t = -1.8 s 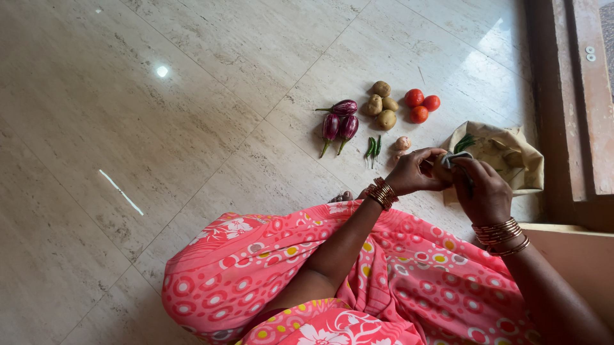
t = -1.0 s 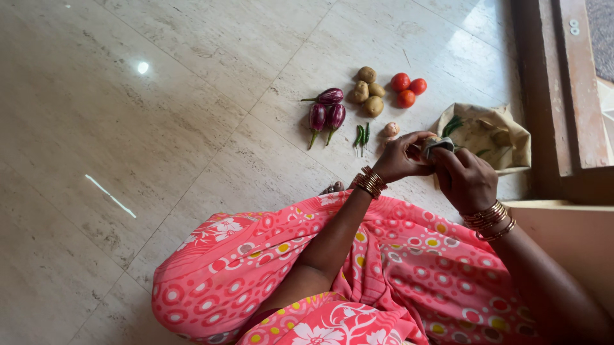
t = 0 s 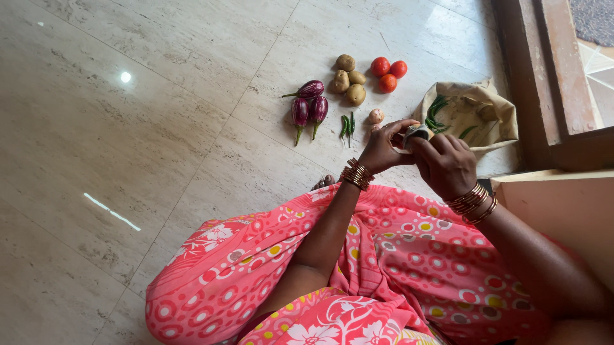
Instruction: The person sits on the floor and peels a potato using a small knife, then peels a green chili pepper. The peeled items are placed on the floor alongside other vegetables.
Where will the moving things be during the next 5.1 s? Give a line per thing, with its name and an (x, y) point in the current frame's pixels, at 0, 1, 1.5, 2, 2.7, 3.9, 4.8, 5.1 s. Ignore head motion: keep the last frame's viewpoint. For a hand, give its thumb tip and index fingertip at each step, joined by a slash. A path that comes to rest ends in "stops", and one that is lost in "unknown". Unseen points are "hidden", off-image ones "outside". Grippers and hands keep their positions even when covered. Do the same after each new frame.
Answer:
small grey cloth: (415, 134) (425, 131) (435, 129) (435, 129) (425, 130) (434, 130) (436, 133) (423, 130)
right hand: (413, 151)/(415, 145) (423, 146)/(428, 138) (429, 139)/(436, 132) (431, 139)/(436, 132) (423, 146)/(429, 137) (439, 131)/(438, 128) (436, 131)/(432, 136) (416, 147)/(421, 135)

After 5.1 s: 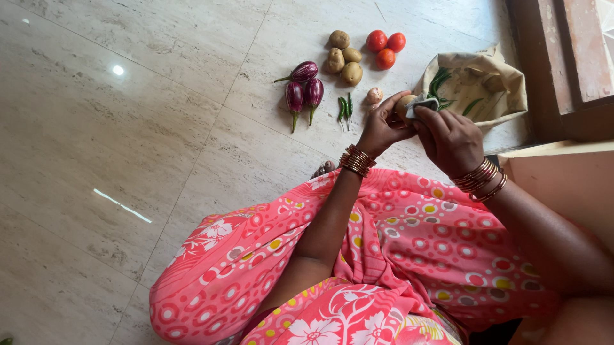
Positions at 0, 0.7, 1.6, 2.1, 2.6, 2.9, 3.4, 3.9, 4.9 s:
light brown potato: (406, 106) (421, 119) (420, 121) (417, 122) (413, 117) (414, 117) (415, 117) (413, 117) (419, 121)
left hand: (417, 129)/(410, 92) (424, 142)/(420, 101) (423, 143)/(417, 102) (424, 141)/(418, 100) (420, 138)/(411, 102) (420, 136)/(413, 100) (420, 139)/(414, 103) (417, 138)/(411, 100) (423, 144)/(419, 101)
right hand: (416, 125)/(420, 111) (438, 108)/(437, 104) (434, 109)/(436, 103) (423, 121)/(428, 110) (417, 127)/(421, 116) (419, 125)/(422, 114) (429, 112)/(433, 104) (427, 114)/(427, 99) (432, 106)/(432, 96)

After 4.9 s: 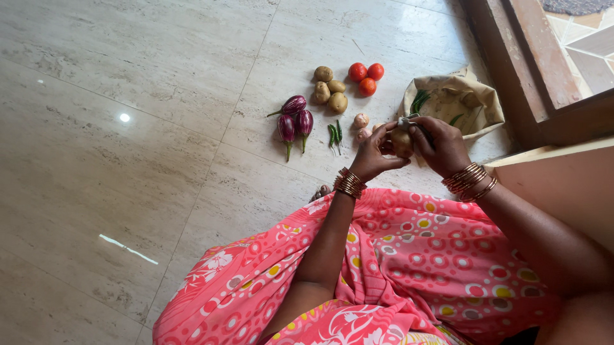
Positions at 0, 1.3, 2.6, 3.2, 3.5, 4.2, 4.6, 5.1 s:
light brown potato: (402, 142) (394, 142) (391, 140) (396, 137) (398, 132) (390, 136) (388, 133) (392, 132)
small grey cloth: (409, 122) (399, 127) (396, 132) (409, 126) (390, 140) (399, 131) (400, 127) (391, 140)
left hand: (408, 163)/(401, 124) (404, 160)/(393, 124) (407, 155)/(390, 126) (408, 154)/(389, 124) (406, 154)/(389, 125) stops
right hand: (411, 128)/(410, 119) (403, 141)/(403, 129) (399, 148)/(399, 135) (411, 133)/(408, 122) (393, 158)/(386, 144) (403, 146)/(401, 133) (407, 140)/(407, 128) (396, 155)/(394, 145)

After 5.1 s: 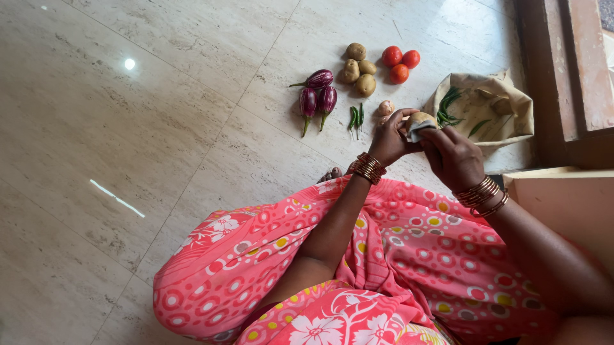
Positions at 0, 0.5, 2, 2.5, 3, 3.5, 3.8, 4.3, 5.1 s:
light brown potato: (420, 122) (426, 130) (417, 127) (419, 132) (421, 130) (423, 128) (426, 137) (420, 133) (420, 134)
small grey cloth: (421, 129) (445, 125) (428, 121) (432, 122) (433, 119) (412, 135) (436, 119) (426, 125) (429, 120)
left hand: (429, 144)/(419, 111) (433, 152)/(423, 114) (427, 144)/(419, 114) (427, 151)/(420, 114) stops
right hand: (424, 145)/(424, 134) (448, 124)/(449, 120) (428, 141)/(432, 129) (436, 130)/(437, 123) (438, 131)/(438, 119) (418, 152)/(415, 139) (441, 126)/(444, 116) (427, 144)/(427, 129) (431, 137)/(432, 124)

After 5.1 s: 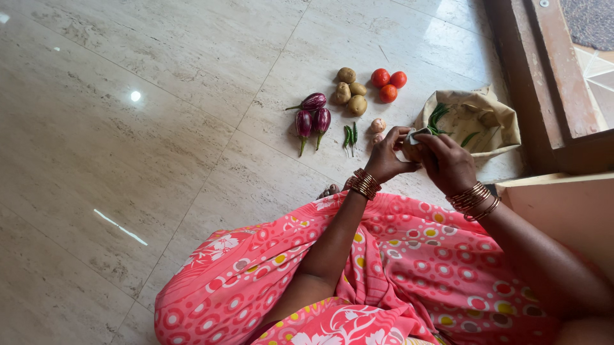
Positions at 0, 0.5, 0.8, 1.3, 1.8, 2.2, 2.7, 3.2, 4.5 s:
light brown potato: (412, 149) (416, 146) (413, 148) (414, 144) (402, 136) (412, 142) (407, 141) (414, 143) (408, 136)
small grey cloth: (418, 135) (428, 131) (423, 133) (430, 136) (415, 142) (428, 131) (421, 137) (431, 135) (409, 147)
left hand: (421, 167)/(411, 130) (422, 165)/(414, 129) (421, 165)/(412, 131) (422, 164)/(413, 127) (415, 155)/(399, 125) (421, 161)/(408, 129) (419, 160)/(406, 129) (421, 162)/(412, 129) (419, 152)/(398, 126)
right hand: (421, 151)/(420, 138) (433, 138)/(434, 133) (423, 146)/(424, 135) (431, 138)/(432, 134) (417, 157)/(415, 143) (431, 138)/(432, 130) (419, 152)/(419, 139) (433, 139)/(435, 134) (407, 161)/(409, 153)

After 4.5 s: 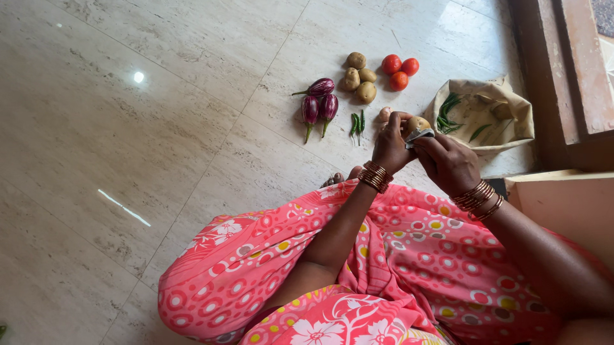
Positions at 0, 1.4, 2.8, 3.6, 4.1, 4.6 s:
light brown potato: (417, 127) (425, 126) (423, 126) (428, 125) stops
small grey cloth: (419, 137) (447, 119) (430, 123) (422, 134) (456, 128) (426, 132)
left hand: (428, 143)/(408, 115) (437, 142)/(416, 110) (440, 144)/(424, 108) (441, 146)/(423, 112) stops
right hand: (417, 152)/(419, 144) (447, 121)/(448, 122) (437, 136)/(434, 125) (430, 146)/(425, 134) (458, 127)/(452, 124) (432, 145)/(427, 133)

